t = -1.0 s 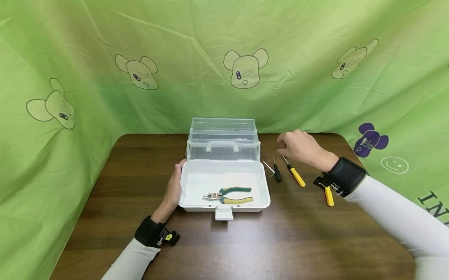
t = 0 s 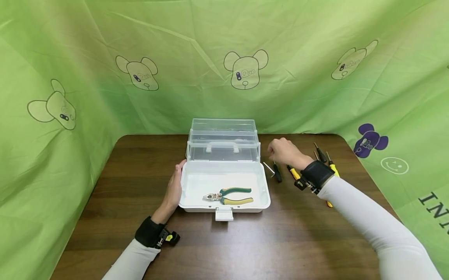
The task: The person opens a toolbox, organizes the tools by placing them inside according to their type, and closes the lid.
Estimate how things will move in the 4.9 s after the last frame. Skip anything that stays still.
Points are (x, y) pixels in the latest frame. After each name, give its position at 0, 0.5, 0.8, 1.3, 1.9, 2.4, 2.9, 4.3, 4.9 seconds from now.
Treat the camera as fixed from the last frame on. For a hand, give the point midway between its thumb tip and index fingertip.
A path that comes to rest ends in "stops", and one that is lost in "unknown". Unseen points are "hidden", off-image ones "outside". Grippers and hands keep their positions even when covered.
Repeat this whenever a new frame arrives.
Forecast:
silver hex key: (269, 169) (269, 169) (269, 169) (268, 169) (265, 167) hidden hidden (273, 142) (264, 128)
right hand: (277, 158) (272, 163) (274, 165) (275, 166) (272, 166) (272, 166) (272, 167) (279, 142) (273, 129)

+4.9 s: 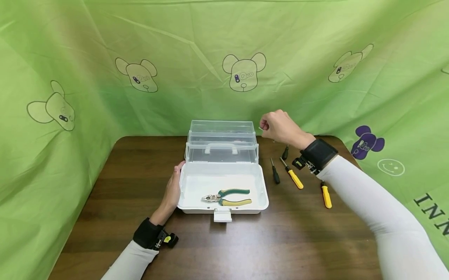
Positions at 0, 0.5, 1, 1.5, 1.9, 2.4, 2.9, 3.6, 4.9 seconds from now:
silver hex key: (262, 129) (246, 129) (238, 138) (238, 141) (239, 141) (239, 142) (239, 142) (242, 144) (242, 144)
right hand: (271, 130) (253, 131) (245, 136) (244, 140) (244, 142) (244, 143) (243, 142) (252, 130) (276, 158)

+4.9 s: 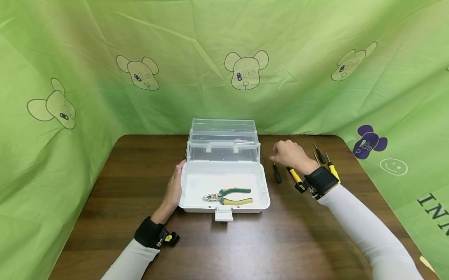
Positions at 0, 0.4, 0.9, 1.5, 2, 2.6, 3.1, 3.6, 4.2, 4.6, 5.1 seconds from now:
small black-handled screwdriver: (276, 173) (277, 172) (276, 172) (274, 170) (274, 170) (275, 166) (277, 146) (274, 131) (261, 124) (252, 120) (242, 122)
right hand: (277, 157) (282, 169) (282, 170) (281, 173) (280, 173) (280, 169) (282, 148) (281, 133) (267, 124) (260, 121) (252, 121)

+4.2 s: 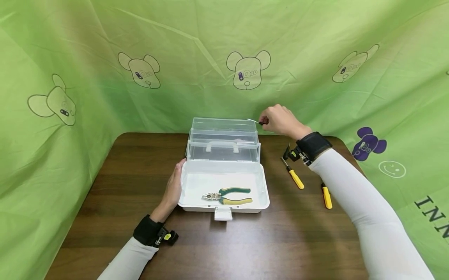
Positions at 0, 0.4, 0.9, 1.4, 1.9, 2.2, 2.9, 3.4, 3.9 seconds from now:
small black-handled screwdriver: (262, 124) (253, 120) (242, 122) (237, 125) (237, 125) (237, 125) (238, 124) stops
right hand: (268, 124) (261, 121) (253, 121) (248, 121) (248, 121) (242, 123) (242, 123) (256, 121) (274, 133)

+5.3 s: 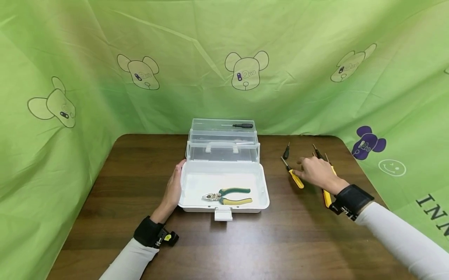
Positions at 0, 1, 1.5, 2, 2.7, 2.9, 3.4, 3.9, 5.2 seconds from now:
yellow-handled screwdriver: (293, 174) (292, 174) (292, 173) (292, 175) (293, 171) (293, 169) (295, 165) (290, 161) (258, 157)
right hand: (302, 168) (299, 176) (299, 177) (300, 179) (301, 175) (301, 172) (302, 167) (296, 164) (264, 158)

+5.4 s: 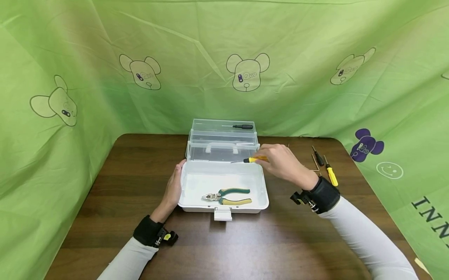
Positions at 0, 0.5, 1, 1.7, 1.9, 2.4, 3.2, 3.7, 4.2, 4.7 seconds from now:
yellow-handled screwdriver: (253, 159) (246, 162) (241, 162) (237, 165) stops
right hand: (259, 160) (251, 163) (247, 163) (244, 167) (243, 167) (244, 167) (256, 155) (277, 145) (291, 144) (294, 147)

